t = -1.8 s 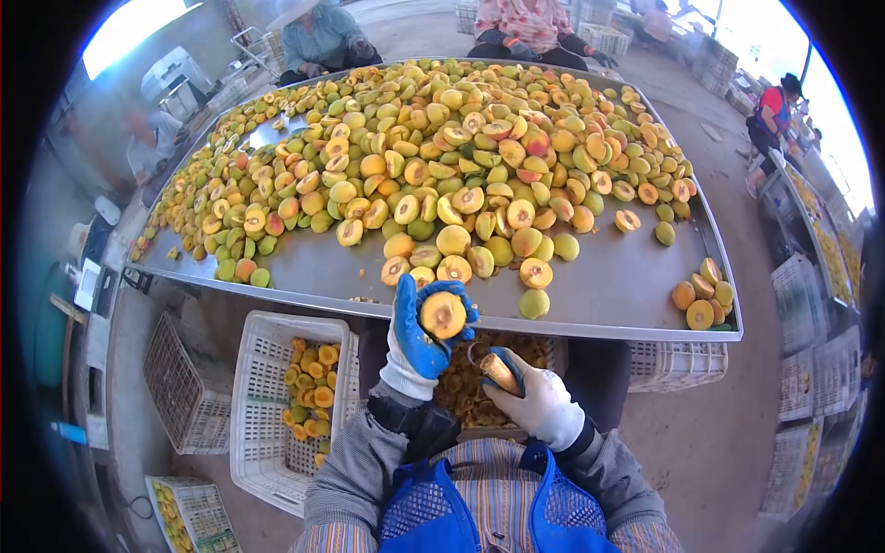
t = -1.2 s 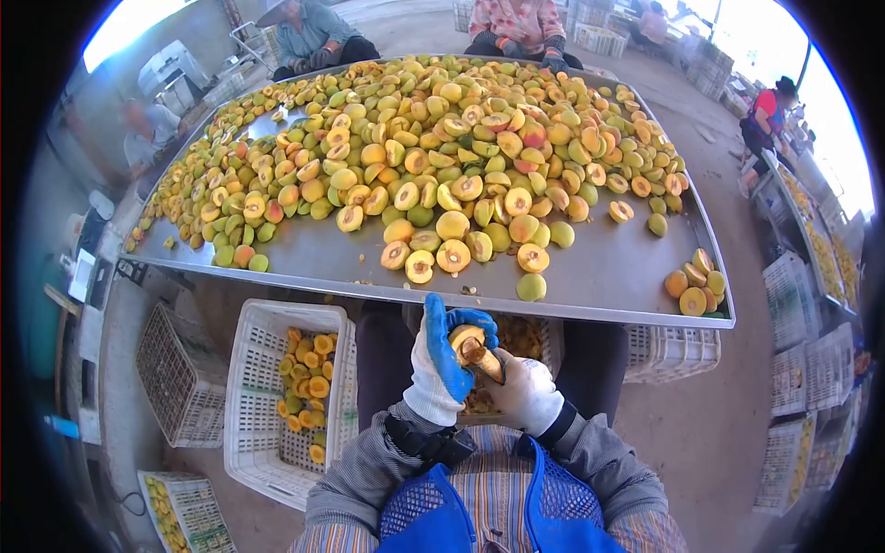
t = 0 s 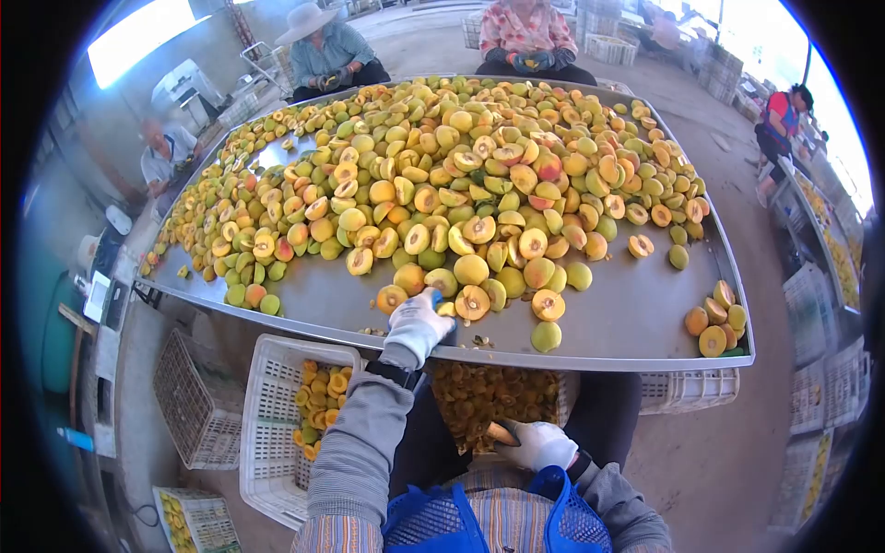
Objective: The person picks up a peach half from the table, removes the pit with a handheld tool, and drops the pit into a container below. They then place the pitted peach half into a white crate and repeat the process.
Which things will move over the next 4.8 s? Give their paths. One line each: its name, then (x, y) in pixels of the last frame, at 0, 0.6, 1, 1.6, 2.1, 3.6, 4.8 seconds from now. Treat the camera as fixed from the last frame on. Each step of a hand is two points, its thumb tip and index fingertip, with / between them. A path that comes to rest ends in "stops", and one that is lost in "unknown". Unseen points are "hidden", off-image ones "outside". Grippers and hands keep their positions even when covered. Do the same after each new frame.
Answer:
wooden-handled pitting tool: (502, 433) (507, 410) (501, 417) (495, 415) (499, 414) (499, 445) (502, 403)
yellow peach half: (445, 310) (422, 374) (442, 397) (471, 415) (475, 417) (476, 445) hidden
orange peach half: (391, 299) (391, 299) (391, 299) (391, 299) (391, 299) (391, 299) (420, 313)
left hand: (453, 320)/(432, 298) (390, 335)/(435, 337) (421, 361)/(458, 358) (448, 384)/(477, 371) (480, 402)/(467, 365) (482, 398)/(499, 438) (428, 305)/(433, 303)
right hand: (498, 448)/(509, 429) (493, 432)/(502, 400) (488, 439)/(498, 403) (490, 434)/(498, 404) (504, 430)/(504, 409) (480, 474)/(470, 453) (494, 421)/(501, 392)

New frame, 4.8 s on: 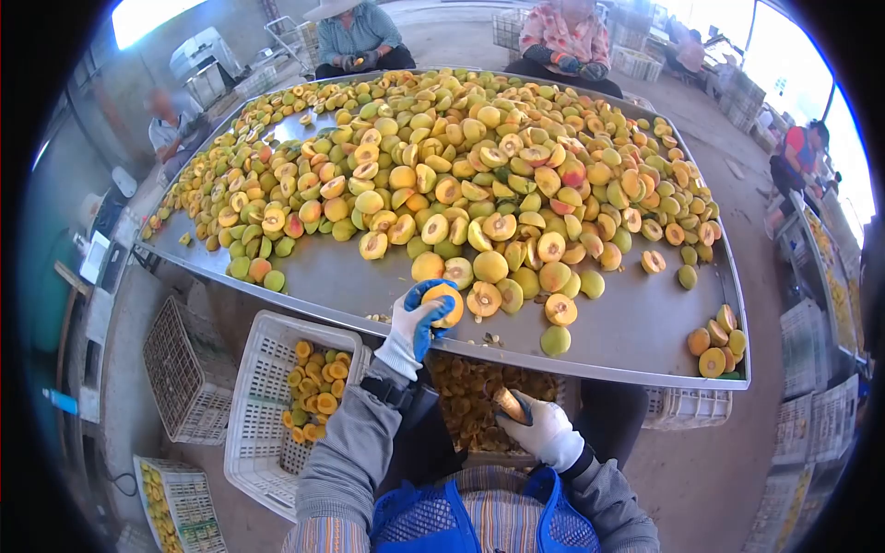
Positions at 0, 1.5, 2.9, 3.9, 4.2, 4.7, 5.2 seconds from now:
wooden-handled pitting tool: (509, 404) (508, 406) (517, 432) (512, 418) (513, 414) stops
orange peach half: (442, 306) (488, 403) hidden hidden hidden hidden hidden
large yellow peach half: (427, 267) (427, 267) (427, 267) (454, 368) (491, 398) (502, 402) (505, 404)
left hand: (446, 297)/(450, 296) (457, 363)/(499, 372) (357, 365)/(336, 353) (419, 339)/(456, 335) (474, 379)/(496, 365) (488, 386)/(500, 365) (491, 381)/(505, 375)
right hand: (500, 421)/(509, 393) (509, 427)/(516, 400) (514, 449)/(527, 437) (500, 441)/(509, 403) (503, 439)/(520, 400) (512, 433)/(531, 398) (520, 426)/(523, 402)

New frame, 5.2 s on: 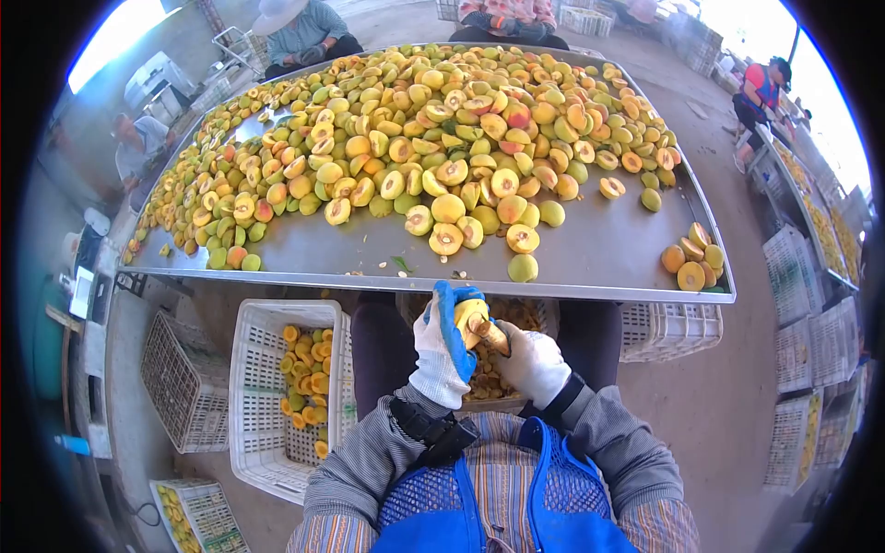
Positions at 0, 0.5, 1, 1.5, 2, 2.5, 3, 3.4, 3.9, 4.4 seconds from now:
wooden-handled pitting tool: (491, 335) (488, 355) (479, 370) (495, 367) (493, 357) (502, 322) (498, 349) (498, 342) (498, 361) (493, 368)
large yellow peach half: (470, 319) (479, 325) (464, 341) hidden hidden hidden hidden hidden hidden hidden
yellow-orange peach half: (445, 239) (445, 239) (445, 239) (445, 239) (452, 254) (477, 296) (487, 321) (481, 319) (487, 329) hidden
left hand: (452, 297)/(468, 295) (458, 279)/(484, 303) (438, 305)/(475, 324) (347, 286)/(330, 276) (459, 263)/(445, 245) (438, 267)/(481, 269) (447, 273)/(492, 302) (448, 274)/(499, 299) (488, 277)/(504, 333) (324, 310)/(312, 313)
right hand: (497, 351)/(496, 327) (485, 377)/(486, 364) (470, 386)/(466, 373) (501, 383)/(513, 368) (492, 371)/(501, 354) (496, 343)/(505, 313) (490, 368)/(488, 358) (487, 364)/(489, 357) (475, 386)/(462, 359) (496, 385)/(503, 370)

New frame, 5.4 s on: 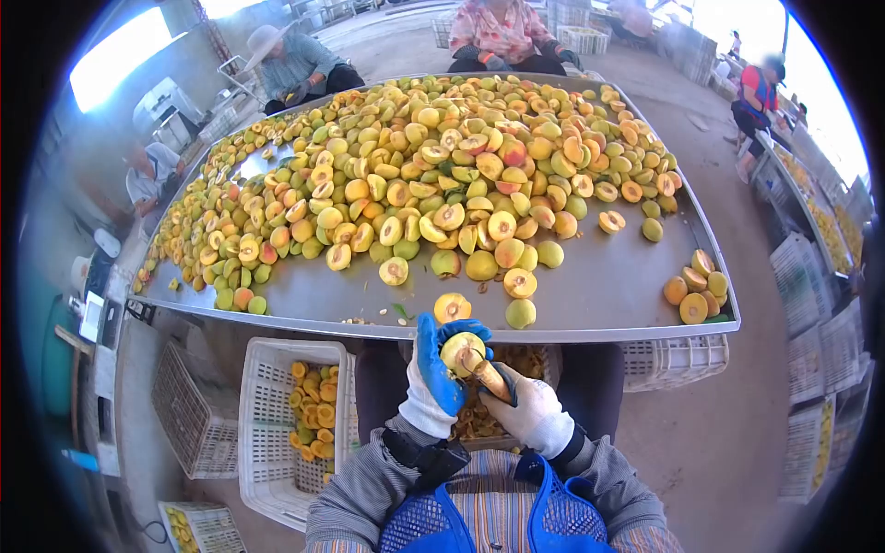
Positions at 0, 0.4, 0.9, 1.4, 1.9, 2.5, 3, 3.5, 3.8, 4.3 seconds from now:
wooden-handled pitting tool: (488, 376) (490, 388) (490, 387) (488, 397) (481, 392) (515, 393) (511, 399) (492, 402) (491, 400) (492, 369)
yellow-green peach half: (462, 353) (471, 377) (472, 376) (470, 387) (457, 390) (504, 381) (516, 371) hidden hidden hidden
yellow peach half: (452, 308) (452, 308) (452, 308) (452, 308) (452, 308) (452, 308) (452, 308) (452, 308) (448, 300) (428, 302)
left hand: (419, 318)/(471, 326) (423, 345)/(482, 351) (431, 342)/(481, 352) (429, 348)/(481, 364) (405, 354)/(466, 360) (465, 337)/(511, 359) (501, 334)/(523, 361) (356, 366)/(341, 375) (442, 316)/(442, 274) (427, 284)/(432, 281)
right hand: (485, 397)/(492, 370) (485, 410)/(488, 390) (496, 403)/(495, 390) (492, 412)/(495, 406) (487, 407)/(490, 395) (512, 406)/(511, 405) (502, 423)/(503, 419) (488, 421)/(503, 417) (483, 415)/(498, 396) (479, 387)/(489, 358)

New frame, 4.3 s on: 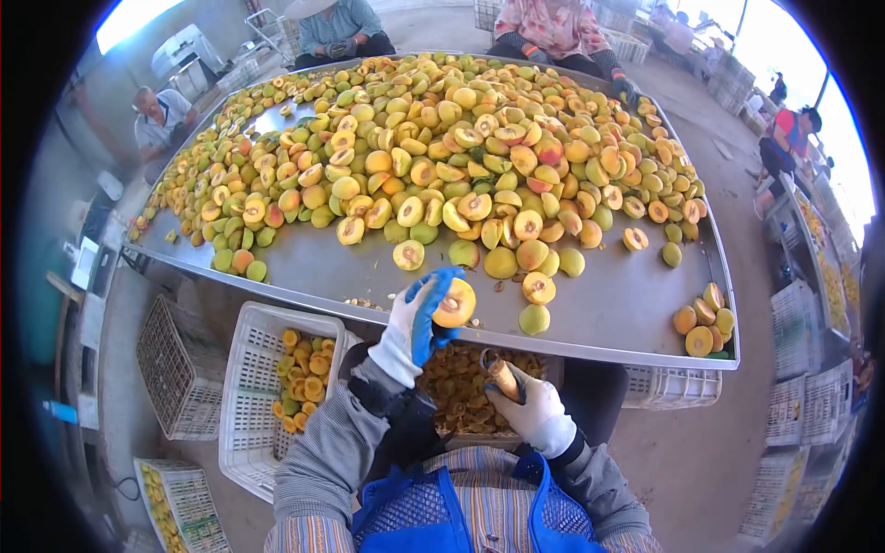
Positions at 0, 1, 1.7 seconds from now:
wooden-handled pitting tool: (503, 377) (493, 406) (472, 423)
yellow peach half: (452, 303) (488, 381) (429, 383)
left hand: (453, 283)/(456, 278) (468, 344)/(502, 362) (410, 346)/(436, 359)
right hand: (488, 394)/(500, 364) (479, 425)/(483, 413) (467, 457)/(462, 440)

